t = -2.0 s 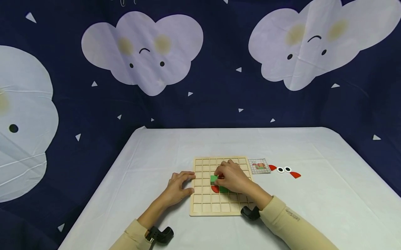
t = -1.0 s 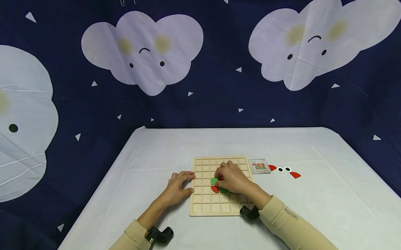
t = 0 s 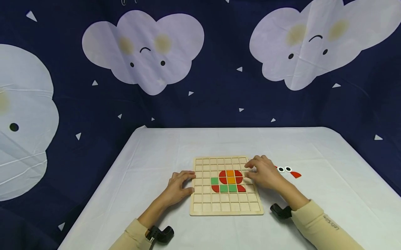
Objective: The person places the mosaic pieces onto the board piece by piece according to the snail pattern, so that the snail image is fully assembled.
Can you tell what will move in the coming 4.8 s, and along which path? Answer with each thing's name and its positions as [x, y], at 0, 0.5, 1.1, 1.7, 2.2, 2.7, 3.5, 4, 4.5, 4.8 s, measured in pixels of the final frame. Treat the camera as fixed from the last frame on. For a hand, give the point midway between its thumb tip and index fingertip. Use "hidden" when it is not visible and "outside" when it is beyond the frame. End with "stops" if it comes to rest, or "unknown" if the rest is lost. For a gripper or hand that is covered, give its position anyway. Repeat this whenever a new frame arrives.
red quarter-circle tile: [296, 174] [296, 174] [296, 174] [296, 173] [270, 169] [225, 171] [213, 170] [213, 173] stops
right hand: [246, 171] [289, 174] [300, 175] [295, 176] [270, 171] [225, 173] [212, 173] [212, 175] [218, 170] [237, 164]

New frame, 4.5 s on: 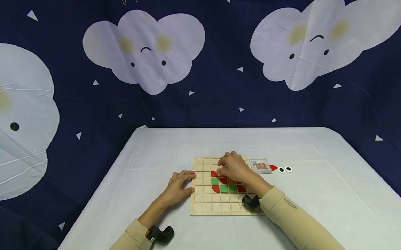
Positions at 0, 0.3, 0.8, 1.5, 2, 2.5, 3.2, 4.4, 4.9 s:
red quarter-circle tile: [273, 167] [273, 167] [273, 167] [274, 167] [274, 167] [275, 168] [250, 167] [206, 174] [206, 175]
right hand: [219, 170] [237, 164] [269, 166] [275, 169] [277, 169] [280, 170] [254, 167] [209, 174] [209, 175]

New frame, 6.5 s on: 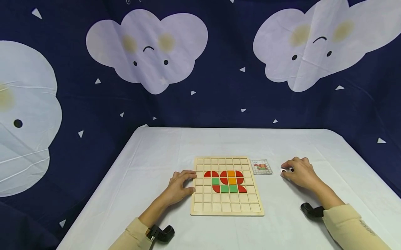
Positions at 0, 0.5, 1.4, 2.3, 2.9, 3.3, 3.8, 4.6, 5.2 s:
black and white eye disc: [284, 171] [284, 171] [251, 161] [215, 163] stops
right hand: [283, 170] [285, 172] [252, 162] [214, 165] [214, 167] [216, 165] [247, 159] [288, 168] [294, 172]

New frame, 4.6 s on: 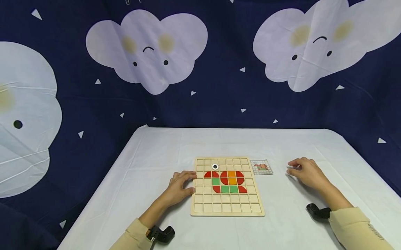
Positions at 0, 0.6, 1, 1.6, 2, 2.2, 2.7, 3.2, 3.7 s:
black and white eye disc: [294, 171] [294, 171] [294, 171] [272, 164] [238, 161] [223, 161] [209, 164] [207, 166] [208, 167]
right hand: [288, 168] [295, 172] [295, 172] [274, 165] [239, 162] [224, 163] [208, 167] stops

